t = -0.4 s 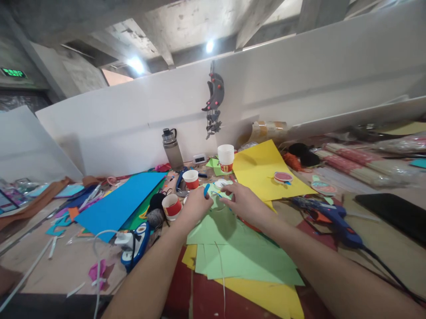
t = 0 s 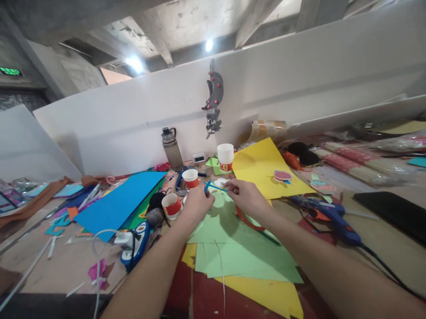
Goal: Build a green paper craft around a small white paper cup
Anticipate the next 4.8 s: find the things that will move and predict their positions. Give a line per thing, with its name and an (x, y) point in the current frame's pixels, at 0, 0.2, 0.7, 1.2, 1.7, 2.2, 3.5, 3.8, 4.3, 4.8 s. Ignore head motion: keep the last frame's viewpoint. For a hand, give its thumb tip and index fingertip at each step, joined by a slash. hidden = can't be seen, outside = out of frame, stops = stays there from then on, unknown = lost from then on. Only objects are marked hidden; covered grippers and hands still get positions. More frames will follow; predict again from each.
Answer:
blue paper strip: (208, 186) (208, 187) (198, 203) (202, 196) (206, 196) (205, 194) (203, 195) (209, 198) stops
yellow paper strip: (234, 189) (239, 186) (253, 195) (269, 206) stops
small green paper cutout: hidden hidden hidden (217, 211) (220, 211) (219, 209) (218, 209) (219, 210) (219, 210) (219, 202)
left hand: (208, 194)/(209, 195) (209, 196)/(209, 195) (207, 184)/(205, 185) (209, 182)/(209, 184) (213, 184)/(212, 185) (213, 183)/(209, 184) (214, 193)/(212, 197) (213, 206)/(211, 207) (211, 205)/(210, 208) (219, 213)/(214, 206)
right hand: (230, 190)/(224, 187) (234, 184)/(230, 180) (225, 197)/(222, 193) (223, 207)/(217, 205) (222, 193)/(220, 195) (221, 197)/(218, 198) (220, 208)/(221, 204) (220, 213)/(221, 209) (224, 205)/(221, 206) (223, 200)/(223, 202)

